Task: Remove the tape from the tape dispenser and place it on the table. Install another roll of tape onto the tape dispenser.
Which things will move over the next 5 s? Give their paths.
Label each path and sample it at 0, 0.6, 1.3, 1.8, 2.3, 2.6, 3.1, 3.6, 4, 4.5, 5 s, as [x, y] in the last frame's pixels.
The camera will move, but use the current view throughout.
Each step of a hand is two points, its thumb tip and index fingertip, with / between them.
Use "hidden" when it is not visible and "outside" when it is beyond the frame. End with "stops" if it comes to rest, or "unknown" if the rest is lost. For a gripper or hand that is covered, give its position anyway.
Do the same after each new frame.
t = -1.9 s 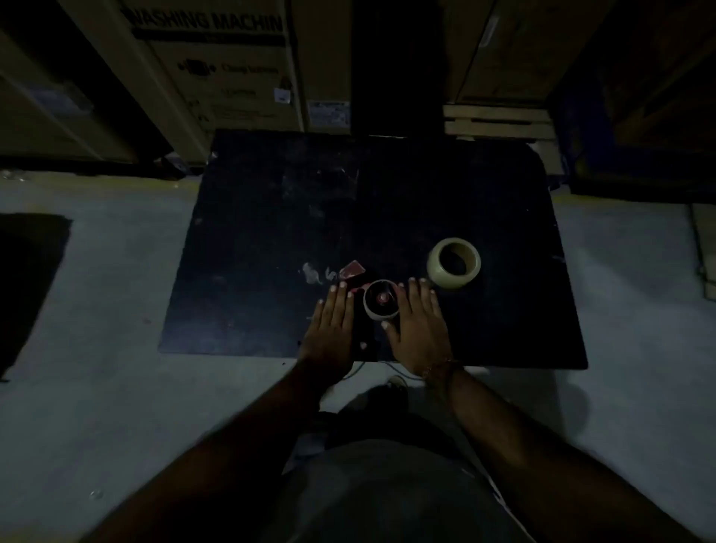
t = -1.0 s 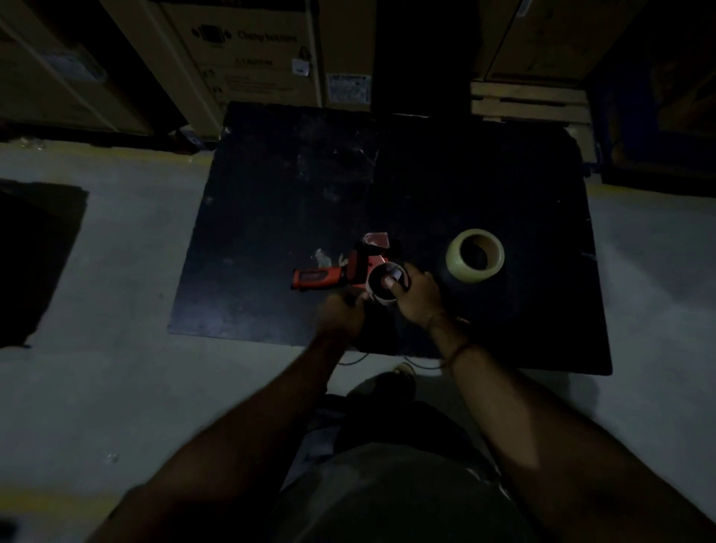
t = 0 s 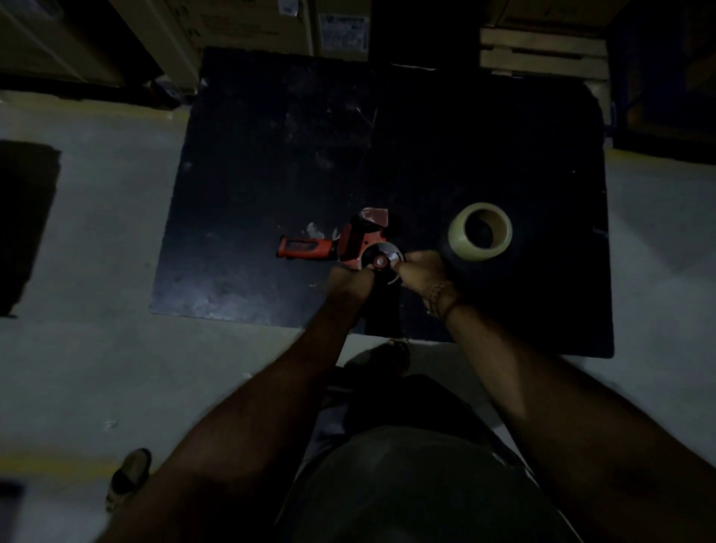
nearly empty tape roll: [381, 262] [385, 265] [386, 265] [317, 224] [264, 190] stops
full yellowish tape roll: [480, 232] [480, 232] [480, 232] [480, 232] [480, 232] [480, 232] [480, 232] [479, 231] [468, 241] [457, 271] [446, 269]
left hand: [369, 272]/[365, 271] [375, 269]/[370, 281] [388, 265]/[364, 250] [298, 218]/[298, 229] [248, 194]/[245, 201] [255, 210]/[258, 217] [287, 250]/[291, 259] [315, 280]/[307, 291] [448, 247]/[444, 266] [476, 276]/[453, 242] [427, 248]/[429, 232]
right hand: [387, 258]/[393, 273] [392, 263]/[397, 265] [392, 256]/[407, 247] [323, 211]/[336, 207] [305, 205]/[317, 195] [331, 211]/[337, 202] [472, 259]/[472, 252] [489, 253]/[479, 245] [465, 268]/[474, 253] [487, 276]/[498, 267] [485, 263]/[485, 230]

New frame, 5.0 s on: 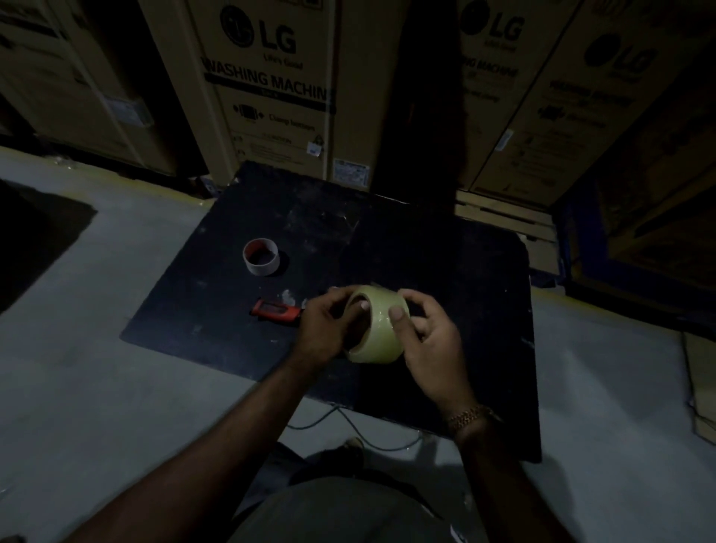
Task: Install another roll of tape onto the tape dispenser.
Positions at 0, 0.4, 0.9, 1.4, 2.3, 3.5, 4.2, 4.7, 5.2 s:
full yellowish tape roll: [376, 325] [381, 339] [379, 343] [375, 331] [371, 330] [323, 340] [328, 342] [340, 332] [333, 335]
left hand: [362, 303]/[366, 293] [369, 312]/[373, 301] [367, 320]/[373, 308] [373, 301]/[379, 295] [359, 303]/[365, 304] [312, 319]/[295, 336] [314, 335]/[315, 325] [316, 338]/[317, 313] [315, 342]/[309, 326]
right hand: [393, 308]/[400, 291] [398, 305]/[386, 299] [401, 308]/[397, 314] [404, 292]/[401, 296] [403, 275]/[396, 277] [369, 299]/[370, 290] [335, 334]/[364, 323] [356, 334]/[369, 323] [349, 336]/[360, 330]

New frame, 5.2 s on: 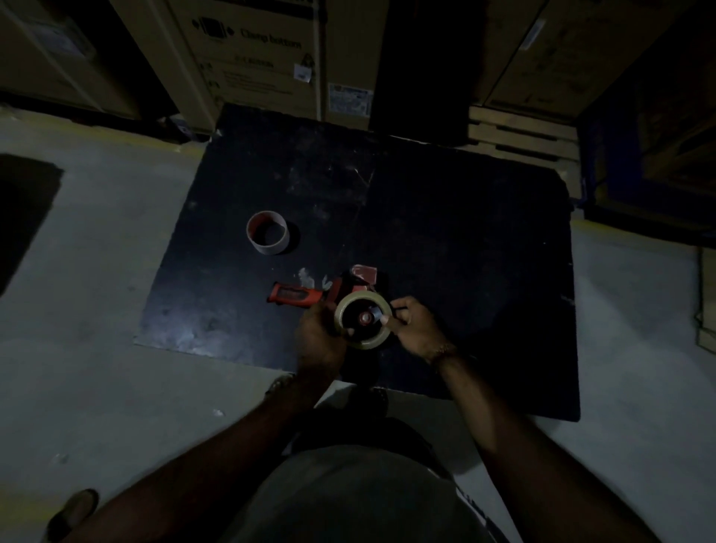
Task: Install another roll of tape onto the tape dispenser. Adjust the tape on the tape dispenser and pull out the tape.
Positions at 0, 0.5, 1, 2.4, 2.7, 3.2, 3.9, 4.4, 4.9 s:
red tape dispenser: [333, 293] [333, 293] [333, 293] [342, 299] [339, 302] [347, 302] [366, 308] [362, 316] [359, 309]
full yellowish tape roll: [364, 319] [365, 319] [364, 318] [379, 334] [377, 340] [391, 337] [422, 324] [417, 330] [398, 334]
left hand: [347, 334]/[338, 317] [353, 331]/[342, 333] [352, 329]/[335, 331] [347, 325]/[321, 301] [345, 268]/[322, 311] [334, 267]/[345, 270] [366, 344]/[357, 278] [362, 354]/[354, 283] [358, 336]/[346, 275]
right hand: [380, 320]/[390, 308] [383, 321]/[388, 319] [382, 320]/[389, 315] [394, 264]/[378, 276] [386, 261]/[374, 279] [396, 256]/[386, 283] [456, 268]/[444, 279] [436, 287]/[431, 279] [381, 303]/[392, 295]

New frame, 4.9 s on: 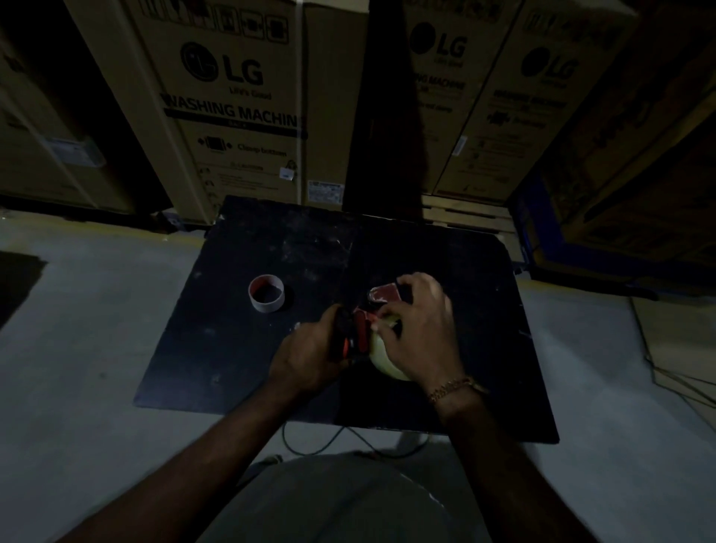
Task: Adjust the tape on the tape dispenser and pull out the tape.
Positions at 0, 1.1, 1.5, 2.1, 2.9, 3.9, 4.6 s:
red tape dispenser: [359, 333] [362, 344] [356, 345] [358, 373] [357, 342] [350, 366] [353, 382]
full yellowish tape roll: [392, 350] [388, 373] [382, 375] [386, 402] [385, 365] [377, 390] [375, 407]
left hand: [360, 355]/[346, 307] [351, 353]/[341, 313] [345, 350]/[336, 309] [343, 374]/[344, 328] [332, 341]/[343, 297] [320, 375]/[339, 323] [321, 388]/[341, 340]
right hand: [376, 326]/[383, 319] [375, 327]/[377, 314] [371, 324]/[370, 322] [357, 318]/[357, 321] [377, 276]/[380, 284] [380, 301]/[381, 312] [373, 330]/[376, 324]

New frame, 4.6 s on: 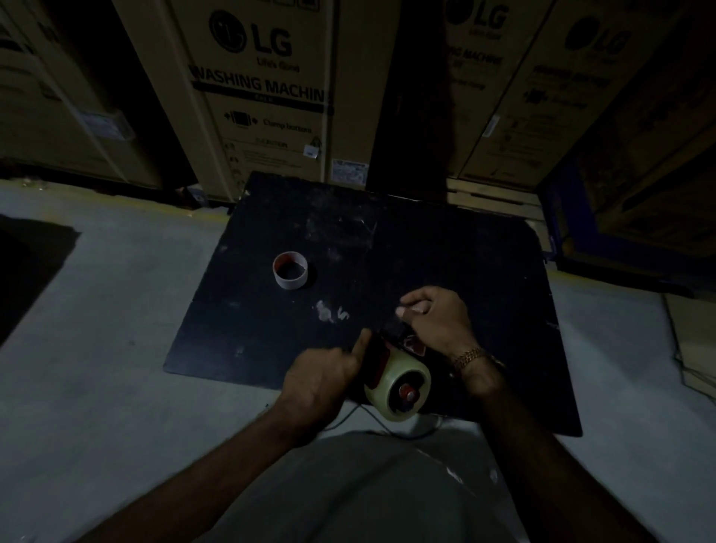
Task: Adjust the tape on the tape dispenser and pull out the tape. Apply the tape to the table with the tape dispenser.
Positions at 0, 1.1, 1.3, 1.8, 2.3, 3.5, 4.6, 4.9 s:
red tape dispenser: [377, 360] [374, 369] [372, 368] [353, 342] [356, 287] [483, 337] [472, 451] [458, 463]
full yellowish tape roll: [398, 386] [401, 391] [402, 390] [387, 358] [401, 291] [529, 295] [492, 404] [468, 417]
left hand: [345, 365]/[367, 318] [332, 386]/[367, 336] [337, 386]/[364, 340] [328, 363]/[340, 316] [360, 311]/[352, 262] [397, 304]/[437, 352] [434, 378]/[431, 366] [438, 382]/[441, 369]
right hand: [399, 310]/[402, 304] [440, 305]/[444, 298] [437, 322]/[433, 318] [439, 331]/[431, 333] [429, 313]/[424, 316] [497, 333]/[467, 331] [488, 449]/[465, 453] [473, 461]/[451, 478]

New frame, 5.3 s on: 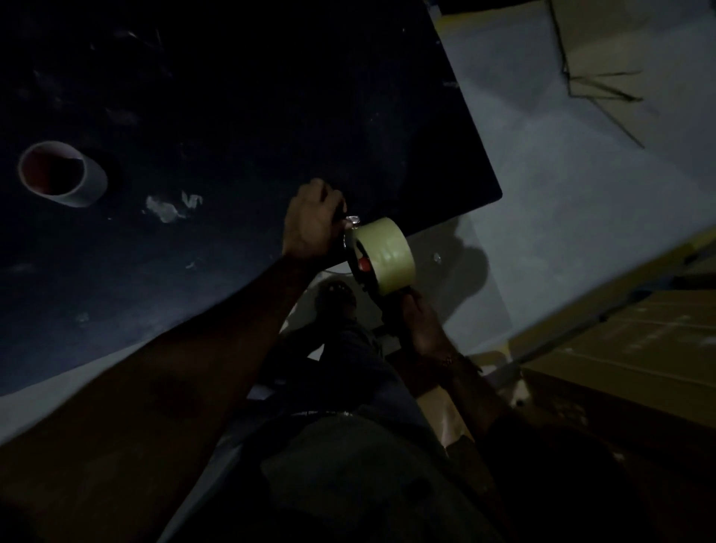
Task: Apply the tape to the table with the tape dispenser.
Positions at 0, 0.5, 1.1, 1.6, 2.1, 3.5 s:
red tape dispenser: [389, 302] [384, 305] [392, 326] [379, 323] [408, 330] [301, 164]
full yellowish tape roll: [381, 256] [379, 260] [390, 282] [372, 281] [414, 293] [306, 118]
left hand: [345, 224]/[335, 210] [328, 252]/[343, 219] [325, 258]/[345, 212] [326, 256]/[345, 213] [321, 266]/[342, 215] [196, 211]/[158, 167]
right hand: [396, 295]/[384, 310] [394, 297]/[381, 302] [405, 319]/[393, 319] [391, 313]/[376, 319] [423, 329]/[414, 346] [312, 165]/[313, 199]

